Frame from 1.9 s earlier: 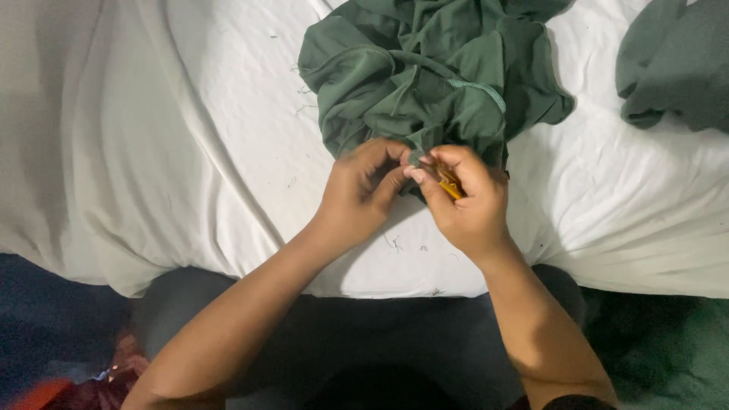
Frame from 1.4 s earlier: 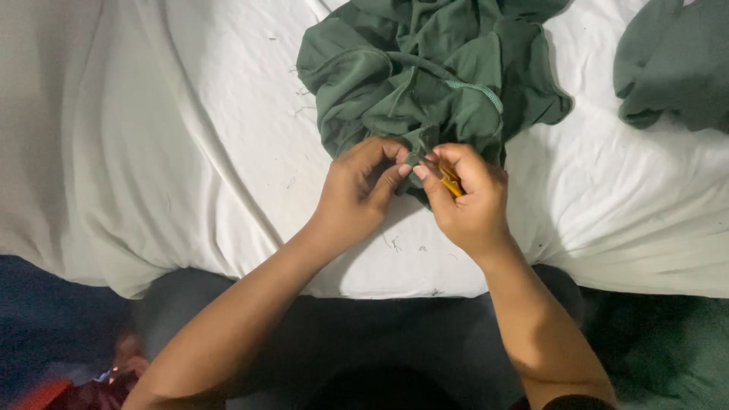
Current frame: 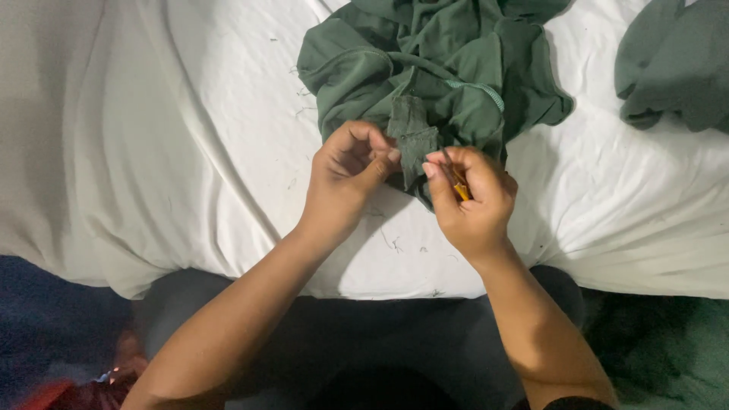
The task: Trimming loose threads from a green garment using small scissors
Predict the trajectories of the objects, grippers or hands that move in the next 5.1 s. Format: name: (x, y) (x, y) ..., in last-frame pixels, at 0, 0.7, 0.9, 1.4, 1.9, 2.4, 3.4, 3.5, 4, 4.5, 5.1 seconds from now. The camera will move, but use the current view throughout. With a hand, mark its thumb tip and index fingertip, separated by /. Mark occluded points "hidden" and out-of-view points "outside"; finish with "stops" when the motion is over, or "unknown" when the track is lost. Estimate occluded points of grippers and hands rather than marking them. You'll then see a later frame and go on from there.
green polo shirt: (431, 84) (430, 85) (429, 81) (430, 85) (431, 86) (428, 85) (433, 85) (434, 85) (433, 85) (434, 87) (414, 85)
yellow-handled thread snips: (457, 182) (470, 169) (453, 164) (424, 157) (422, 159) (427, 158) (481, 152) (474, 158) (480, 155) (506, 136) (506, 126)
left hand: (397, 151)/(383, 146) (401, 163)/(388, 152) (389, 147)/(369, 135) (387, 142)/(364, 130) (389, 147)/(366, 129) (386, 144)/(364, 127) (395, 155)/(380, 134) (396, 153)/(381, 135) (396, 152)/(380, 133) (409, 165)/(406, 150) (285, 79)/(293, 67)
right hand: (426, 164)/(433, 158) (448, 158)/(448, 162) (445, 167)/(446, 140) (423, 166)/(426, 145) (419, 167)/(425, 144) (423, 165)/(427, 147) (467, 148)/(460, 155) (459, 146)/(455, 154) (455, 143)/(451, 157) (476, 136)/(477, 150) (486, 126)/(465, 138)

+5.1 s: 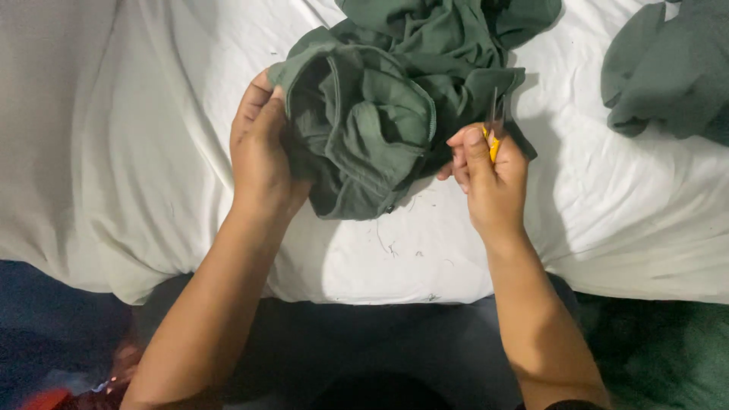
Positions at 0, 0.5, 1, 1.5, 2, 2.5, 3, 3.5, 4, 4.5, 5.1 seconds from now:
green polo shirt: (404, 93) (408, 89) (411, 89) (410, 91) (411, 92) (410, 93) (408, 94) (408, 94) (409, 93) (415, 95) (402, 57)
yellow-handled thread snips: (493, 132) (429, 195) (448, 186) (446, 185) (467, 159) (471, 153) (445, 188) (443, 201) (504, 159) (567, 115) (544, 146)
left hand: (283, 88)/(290, 77) (360, 133)/(359, 99) (394, 155)/(397, 119) (391, 158)/(388, 147) (363, 137)/(373, 152) (385, 146)/(352, 85) (399, 161)/(399, 156) (403, 164)/(397, 168) (402, 163)/(401, 154) (367, 172)/(344, 125) (235, 79)/outside
right hand: (474, 132)/(454, 144) (376, 193)/(410, 162) (417, 164)/(422, 167) (411, 168)/(417, 174) (437, 156)/(431, 164) (446, 156)/(440, 161) (407, 179)/(422, 162) (415, 171)/(411, 167) (480, 152)/(466, 172) (530, 114)/(546, 113) (508, 141)/(526, 145)

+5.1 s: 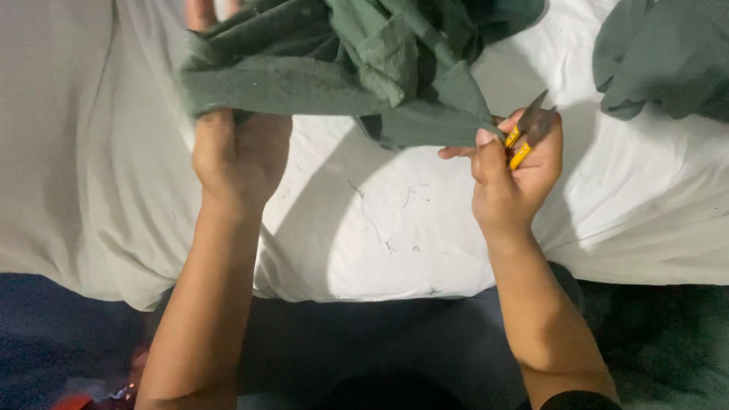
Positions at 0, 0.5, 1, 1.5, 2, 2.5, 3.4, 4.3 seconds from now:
green polo shirt: (376, 57) (377, 63) (386, 50) (420, 73) (427, 67) (437, 79) stops
yellow-handled thread snips: (525, 134) (470, 63) (525, 83) (558, 95) (407, 132) (535, 134) (451, 145) (453, 162)
left hand: (214, 89)/outside (346, 178)/(387, 173) (227, 118)/(274, 94) (265, 109)/(273, 71) (311, 153)/(318, 122) (305, 135)/(292, 116) (341, 134)/(312, 124) (378, 156)/(376, 155)
right hand: (490, 132)/(507, 135) (428, 55)/(448, 51) outside (559, 113)/(567, 104) (383, 143)/(393, 121) (502, 149)/(505, 134) (438, 150)/(443, 149) (414, 161)/(417, 143)

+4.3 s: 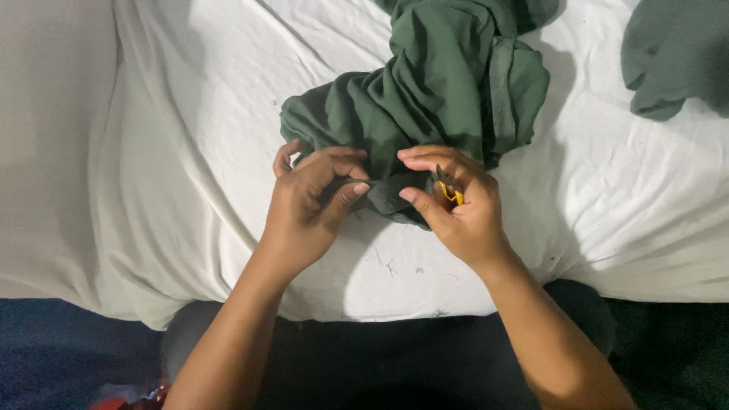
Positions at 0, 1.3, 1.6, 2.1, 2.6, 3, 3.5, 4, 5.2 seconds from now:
green polo shirt: (421, 105) (415, 112) (416, 112) (414, 102) (415, 113) (417, 116) (417, 115) (414, 112) (411, 120)
yellow-handled thread snips: (448, 188) (453, 178) (449, 186) (431, 128) (503, 129) (446, 172) (434, 174) (420, 207) (472, 167)
left hand: (367, 185)/(365, 183) (355, 196)/(347, 181) (349, 183)/(353, 180) (357, 206)/(364, 190) (361, 206)/(364, 192) (356, 215)/(369, 201) (358, 212)/(361, 199) (372, 207)/(375, 203) (276, 125)/(289, 117)
right hand: (406, 187)/(409, 169) (448, 176)/(440, 165) (418, 178)/(428, 162) (413, 119)/(420, 115) (459, 124)/(471, 115) (422, 167)/(430, 164) (417, 175)/(426, 158) (378, 207)/(385, 178) (442, 162)/(444, 162)

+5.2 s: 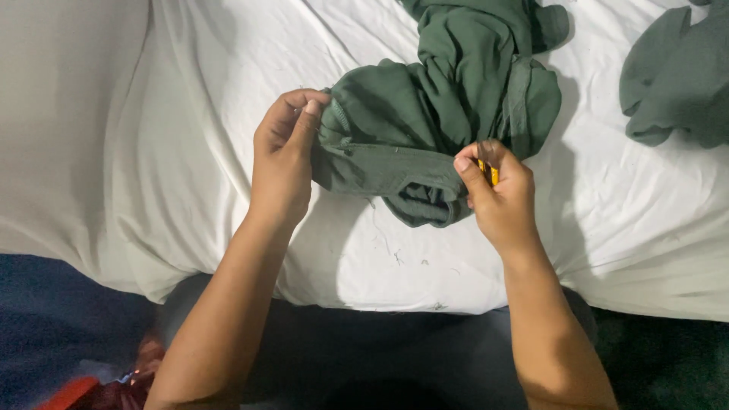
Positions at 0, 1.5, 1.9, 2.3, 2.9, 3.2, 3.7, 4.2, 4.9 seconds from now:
green polo shirt: (439, 114) (452, 108) (448, 105) (453, 104) (456, 107) (457, 108) (460, 106) (460, 107) (434, 120)
yellow-handled thread snips: (486, 166) (486, 171) (496, 200) (468, 194) (489, 204) (467, 196) (479, 171) (513, 157) (447, 24)
left hand: (315, 103)/(327, 98) (383, 163)/(366, 107) (374, 148)/(358, 106) (392, 177)/(386, 128) (410, 184)/(400, 153) (400, 161)/(393, 156) (395, 167)/(394, 172) (380, 169)/(363, 99) (364, 161)/(369, 136)
right hand: (459, 159)/(460, 159) (433, 161)/(434, 160) (451, 209)/(444, 236) (420, 178)/(437, 161) (454, 188)/(449, 208) (418, 189)/(439, 178) (440, 162)/(449, 150) (479, 153)/(460, 146) (400, 36)/(437, 13)

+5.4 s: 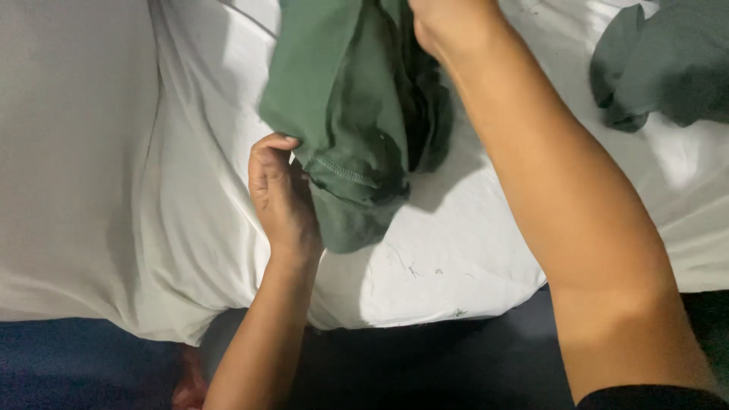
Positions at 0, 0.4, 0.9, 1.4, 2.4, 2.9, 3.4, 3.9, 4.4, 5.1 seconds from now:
green polo shirt: (351, 102) (390, 93) (383, 98) (403, 110) (421, 112) (414, 118) (411, 122) (417, 129) stops
yellow-handled thread snips: (488, 61) (527, 61) (490, 119) (592, 120) (515, 170) (465, 187) (494, 163) (486, 185) (491, 176) (487, 233)
left hand: (259, 154)/(289, 150) (408, 187)/(375, 136) (387, 185)/(388, 170) (328, 147)/(339, 158) (331, 150)/(320, 139) (343, 154)/(328, 138) (364, 173)/(360, 166) (396, 166)/(382, 170) (374, 171)/(370, 168) (370, 168)/(352, 190)
right hand: (376, 15)/(379, 13) (500, 63)/(503, 58) (460, 114)/(469, 108) (559, 115)/(570, 109) (482, 170)/(475, 174) (431, 186)/(452, 160) (471, 164)/(466, 169) (464, 193)/(452, 188) (458, 163)/(466, 150) (452, 238)/(453, 258)

